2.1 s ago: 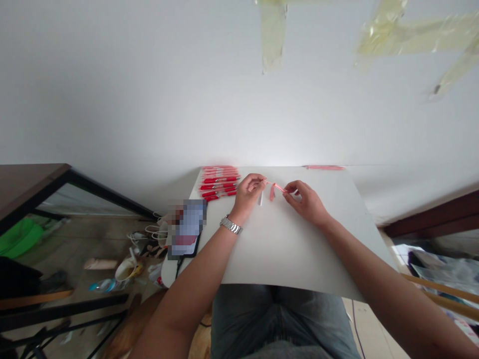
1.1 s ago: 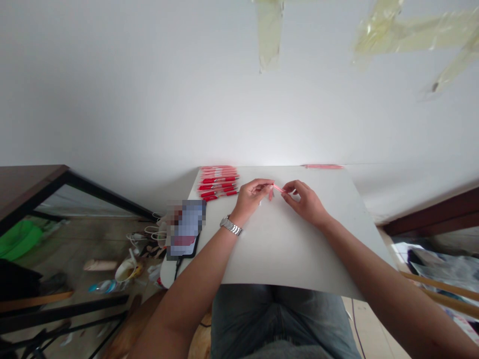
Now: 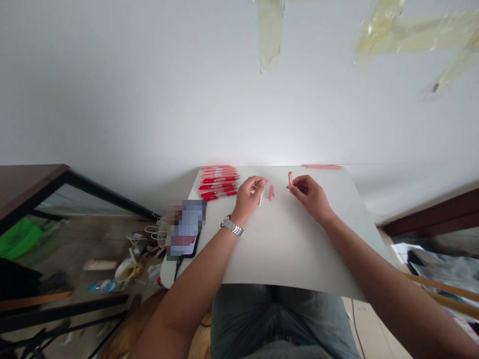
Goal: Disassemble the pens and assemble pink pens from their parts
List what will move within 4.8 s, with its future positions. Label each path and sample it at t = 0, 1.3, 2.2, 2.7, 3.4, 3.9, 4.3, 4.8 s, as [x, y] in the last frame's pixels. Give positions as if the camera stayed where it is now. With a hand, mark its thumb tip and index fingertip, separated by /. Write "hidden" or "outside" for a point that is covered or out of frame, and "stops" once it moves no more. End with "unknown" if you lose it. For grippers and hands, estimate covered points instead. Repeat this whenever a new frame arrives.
pink pen lower barrel with tip: [271, 192] [271, 192] [271, 192] [271, 192] [271, 192] [273, 195] [277, 197] [283, 200]
left hand: [265, 182]/[268, 183] [271, 190]/[273, 190] [276, 199]/[277, 191] [275, 197]/[275, 192] [274, 196]/[276, 193] [275, 197]/[279, 195] [276, 193]/[278, 193] [271, 189]/[272, 187]

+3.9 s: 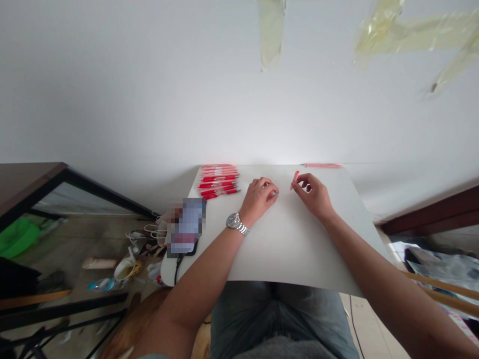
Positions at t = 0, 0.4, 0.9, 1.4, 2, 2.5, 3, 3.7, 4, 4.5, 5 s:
pink pen upper barrel: [295, 178] [293, 180] [290, 182] [288, 184] [283, 188] stops
pink pen lower barrel with tip: [272, 193] [277, 195] [283, 199] stops
left hand: [275, 196]/[278, 194] [275, 192]/[277, 191] [271, 187]/[272, 186] [271, 185]/[270, 184] [271, 182]/[268, 181] [273, 185]/[270, 183] [267, 180]/[264, 180] [255, 186]/[259, 185] [257, 187]/[259, 187] [258, 185]/[259, 186] [264, 190]/[260, 192]
right hand: [294, 183]/[296, 183] [291, 185]/[294, 186] [288, 188]/[292, 188] [288, 190]/[289, 189] [285, 193]/[285, 192] stops

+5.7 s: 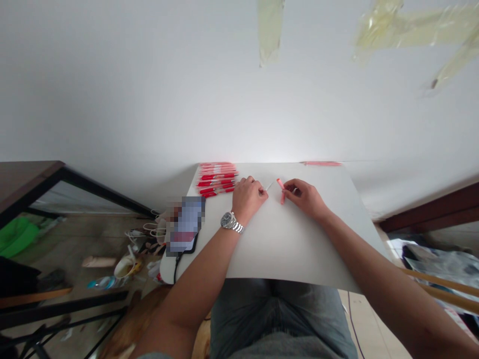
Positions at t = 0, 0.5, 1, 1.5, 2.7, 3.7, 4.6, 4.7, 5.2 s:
white ink refill: [267, 187] [269, 189] [266, 182] [263, 177] [268, 177] [274, 180] stops
left hand: [263, 191]/[263, 193] [265, 193]/[264, 194] [263, 185]/[263, 184] [263, 176]/[259, 178] [269, 178]/[268, 177] [275, 184]/[277, 181] [269, 178]/[267, 178] stops

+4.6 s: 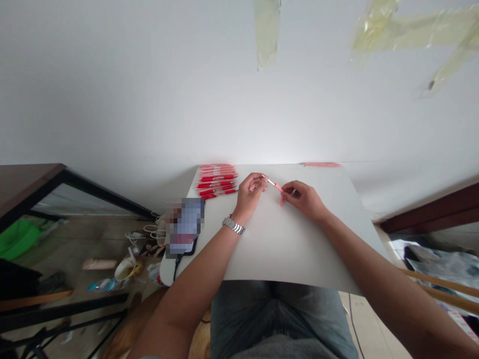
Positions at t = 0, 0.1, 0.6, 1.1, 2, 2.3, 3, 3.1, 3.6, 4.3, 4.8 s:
pink pen upper barrel: [279, 188] [279, 189] [279, 189] [279, 189] [281, 186] [285, 183] [288, 179] [288, 179] [287, 179] [286, 180] [284, 184]
white ink refill: [270, 182] [270, 182] [271, 183] [271, 182] [271, 179] [276, 173] [281, 168] [281, 168] [280, 168] [278, 170] [275, 174]
left hand: [268, 180]/[266, 180] [268, 180]/[267, 179] [269, 180]/[267, 180] [269, 180]/[267, 180] [261, 175]/[266, 180] [269, 181]/[271, 184] [273, 192]/[276, 188] [268, 190]/[269, 185] [262, 190]/[261, 189] [261, 187]/[263, 188] [263, 179]/[262, 181]
right hand: [284, 194]/[282, 193] [284, 194]/[282, 193] [284, 194]/[282, 193] [284, 194]/[282, 193] [284, 192]/[283, 191] [287, 188]/[288, 187] [290, 185]/[291, 184] [290, 185]/[292, 184] [290, 185]/[291, 185] [289, 187]/[290, 186] [287, 189]/[288, 188]

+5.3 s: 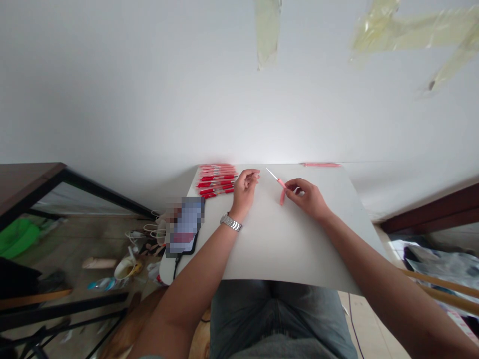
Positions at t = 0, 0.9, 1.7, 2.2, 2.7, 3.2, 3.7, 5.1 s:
left hand: [259, 174]/[259, 173] [256, 172]/[255, 172] [258, 174]/[257, 173] [262, 176]/[262, 175] [266, 178]/[264, 177] [267, 180]/[267, 178] [275, 191]/[278, 188] [278, 197]/[278, 198]

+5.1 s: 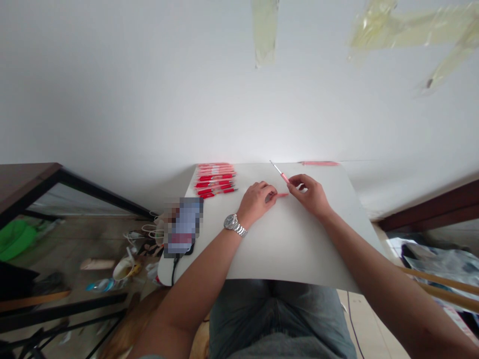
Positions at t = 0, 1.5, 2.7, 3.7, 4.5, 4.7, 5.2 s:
pink pen upper barrel: [286, 178] [282, 184] [280, 186] stops
pink pen lower barrel with tip: [281, 195] [256, 172] [248, 169] [249, 169] [253, 171] [256, 172] [264, 177]
white ink refill: [278, 169] [273, 174] [270, 179] [268, 180] [268, 180] [269, 181] [273, 183]
left hand: [277, 196]/[277, 197] [258, 174]/[257, 175] [254, 171]/[253, 172] [255, 172]/[253, 172] [259, 174]/[257, 173] [261, 175]/[259, 175] [269, 180]/[267, 179]
right hand: [289, 185]/[290, 185] [287, 191]/[287, 190] [286, 193]/[284, 191] stops

